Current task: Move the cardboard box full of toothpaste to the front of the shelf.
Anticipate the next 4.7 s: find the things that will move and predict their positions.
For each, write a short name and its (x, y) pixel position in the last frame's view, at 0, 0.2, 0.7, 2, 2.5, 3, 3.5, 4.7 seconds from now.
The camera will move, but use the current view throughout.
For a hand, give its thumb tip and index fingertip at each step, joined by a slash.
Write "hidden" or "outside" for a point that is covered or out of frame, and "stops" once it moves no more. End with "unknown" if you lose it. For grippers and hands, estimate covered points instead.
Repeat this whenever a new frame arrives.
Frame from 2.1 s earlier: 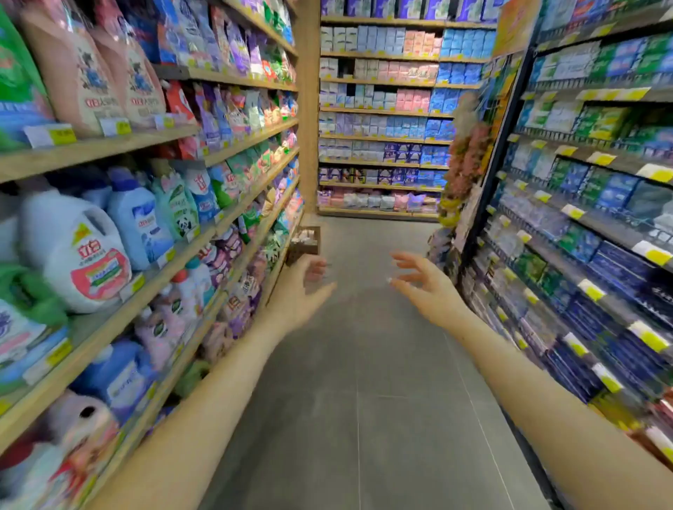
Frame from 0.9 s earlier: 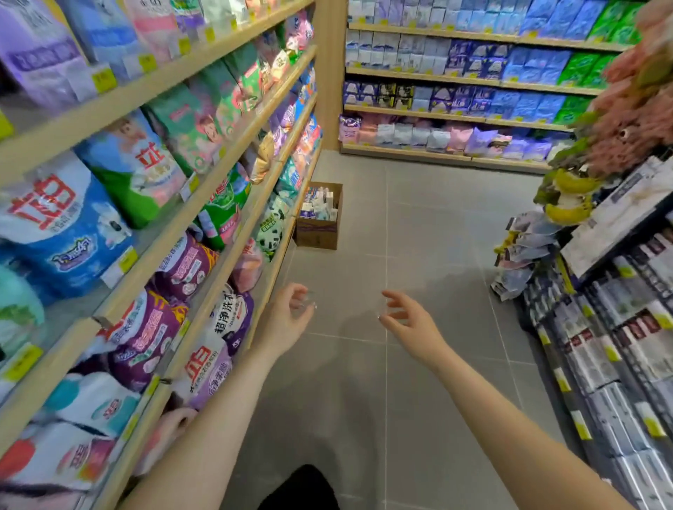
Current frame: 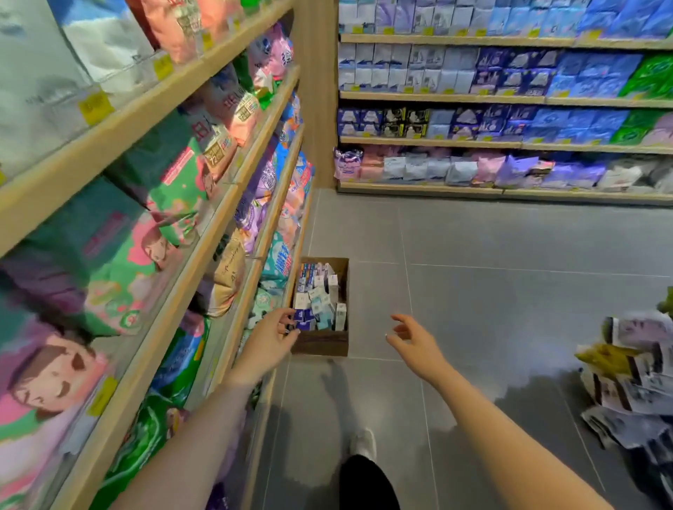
brown cardboard box of toothpaste: (320, 305) (320, 305) (320, 305) (322, 303) (334, 302) (373, 310) (447, 373) outside
left hand: (296, 327)/(296, 310) (306, 272)/(304, 260) (304, 248)/(302, 241) (294, 292)/(294, 272) (311, 282)/(312, 265) (360, 284)/(361, 266) (445, 336)/(460, 315) outside
right hand: (385, 330)/(388, 311) (376, 274)/(379, 262) (352, 248)/(356, 241) (343, 297)/(347, 273) (363, 291)/(366, 271) (410, 308)/(420, 285) (495, 403)/(524, 380) outside

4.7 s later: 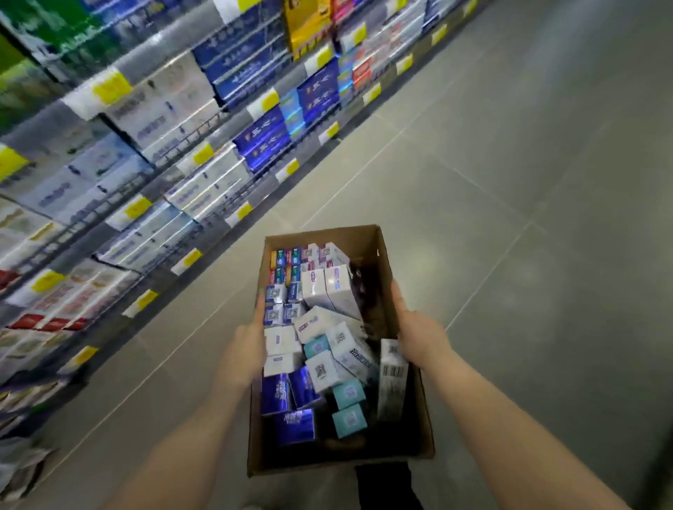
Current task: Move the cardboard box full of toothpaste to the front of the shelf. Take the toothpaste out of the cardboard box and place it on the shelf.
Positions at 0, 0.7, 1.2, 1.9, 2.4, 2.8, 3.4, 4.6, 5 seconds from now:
brown cardboard box of toothpaste: (334, 349) (460, 177) (471, 116) (429, 104) (440, 77) (429, 100) (413, 105) (428, 73) (428, 73)
left hand: (289, 328)/(271, 293) (411, 159)/(411, 129) (436, 104)/(439, 75) (396, 89)/(413, 60) (404, 68)/(397, 54) (394, 88)/(382, 87) (378, 91)/(375, 88) (473, 61)/(466, 60) (470, 51)/(455, 49)
right hand: (408, 327)/(398, 273) (527, 177)/(534, 130) (519, 124)/(533, 86) (451, 127)/(472, 103) (466, 62)/(465, 55) (430, 75)/(425, 64) (400, 62)/(406, 63) (502, 40)/(492, 41) (491, 27)/(480, 27)

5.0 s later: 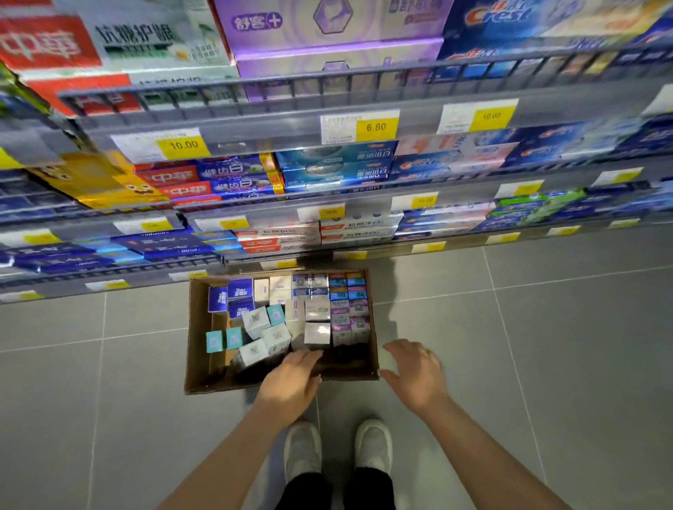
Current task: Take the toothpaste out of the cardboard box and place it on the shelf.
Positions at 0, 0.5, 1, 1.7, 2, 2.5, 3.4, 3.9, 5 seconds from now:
purple and white toothpaste carton: (360, 323) (360, 323) (359, 346) (370, 340) hidden hidden hidden hidden hidden
purple and white toothpaste carton: (341, 324) (341, 324) (343, 345) (269, 339) hidden hidden hidden hidden hidden
left hand: (321, 369)/(322, 341) (350, 354)/(344, 319) (341, 345)/(344, 323) (298, 295)/(287, 269) unknown
right hand: (379, 361)/(383, 338) (366, 337)/(359, 311) (364, 348)/(362, 331) (371, 296)/(385, 253) unknown

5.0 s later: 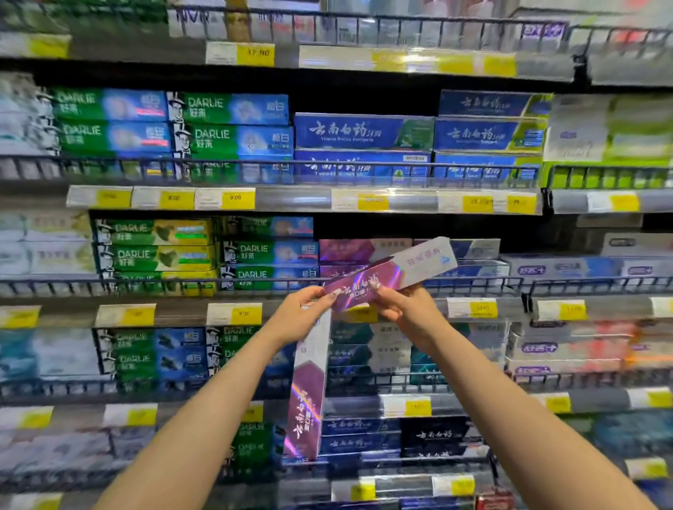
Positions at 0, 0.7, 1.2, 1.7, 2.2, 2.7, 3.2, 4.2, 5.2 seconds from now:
purple and white toothpaste carton: (309, 381) (308, 338) (314, 345) (359, 305) (380, 273) (397, 273) (376, 247) (372, 253) (367, 252)
left hand: (334, 292)/(334, 294) (326, 253)/(320, 252) (336, 256)/(330, 267) (326, 226)/(318, 257) (373, 266)/(368, 261) (364, 294)/(355, 269) (331, 249)/(319, 246) (321, 262)/(314, 260) (479, 367)/(473, 352)
right hand: (374, 289)/(376, 281) (420, 253)/(430, 246) (411, 260)/(419, 254) (373, 308)/(370, 293) (392, 304)/(387, 298) (433, 262)/(439, 252) (412, 246)/(424, 235) (421, 257)/(427, 257) (524, 368)/(517, 357)

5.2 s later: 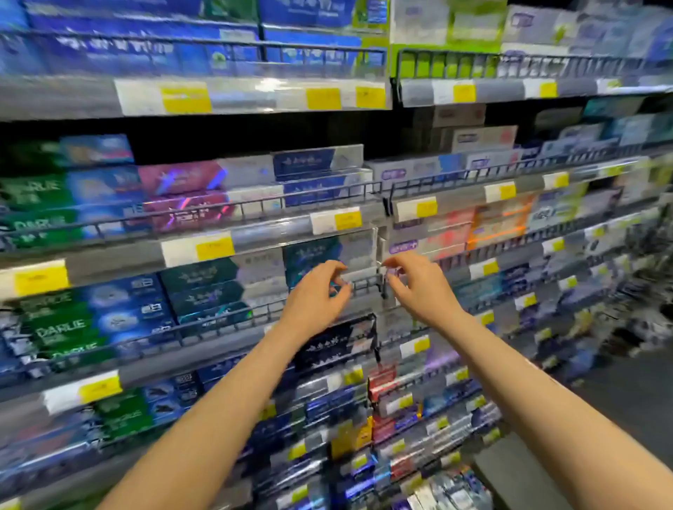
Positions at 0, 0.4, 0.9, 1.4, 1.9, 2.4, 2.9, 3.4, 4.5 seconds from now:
purple and white toothpaste carton: hidden hidden hidden hidden (490, 493) (493, 506) (508, 429) (536, 359) (415, 245)
purple and white toothpaste carton: hidden hidden hidden hidden (480, 504) outside (492, 441) (515, 407) (352, 438)
left hand: (348, 281)/(344, 267) (511, 393)/(503, 379) (556, 472)/(556, 472) (513, 443)/(514, 451) outside/(471, 502) outside/(471, 505) (494, 443)/(483, 438) (484, 369)/(478, 374) (351, 277)/(323, 267)
right hand: (388, 272)/(384, 263) (560, 403)/(554, 397) (654, 491)/(630, 475) (551, 448)/(540, 441) (493, 499)/(480, 478) (494, 507)/(485, 495) (512, 432)/(503, 422) (546, 335)/(537, 325) (466, 232)/(454, 218)

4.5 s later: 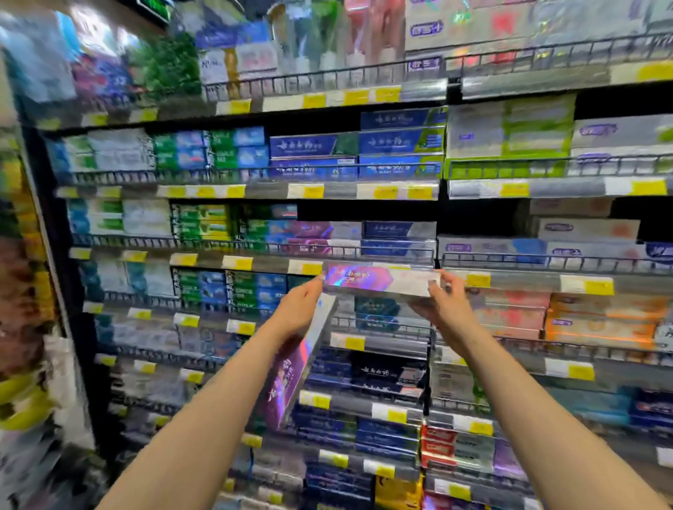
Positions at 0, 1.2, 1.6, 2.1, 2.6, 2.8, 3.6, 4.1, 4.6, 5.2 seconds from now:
purple and white toothpaste carton: (381, 280) (325, 234) (318, 231) stops
purple and white toothpaste carton: (299, 360) (270, 283) (267, 279) (291, 256) (329, 246) (327, 245) (347, 215) (321, 213) (318, 213) (314, 214)
left hand: (321, 279)/(324, 277) (287, 234)/(289, 228) (273, 226)/(272, 220) (282, 213)/(284, 216) (299, 265)/(302, 258) (296, 251)/(296, 240) (310, 228)/(302, 218) (306, 229)/(289, 213) (306, 230)/(280, 209) (389, 326)/(394, 309)
right hand: (427, 283)/(431, 274) (347, 227)/(358, 222) (337, 233)/(352, 218) (290, 275)/(292, 273) (313, 255)/(318, 254) (352, 245)/(360, 238) (368, 214)/(383, 211) (350, 214)/(356, 212) (348, 216)/(363, 213) (419, 332)/(427, 326)

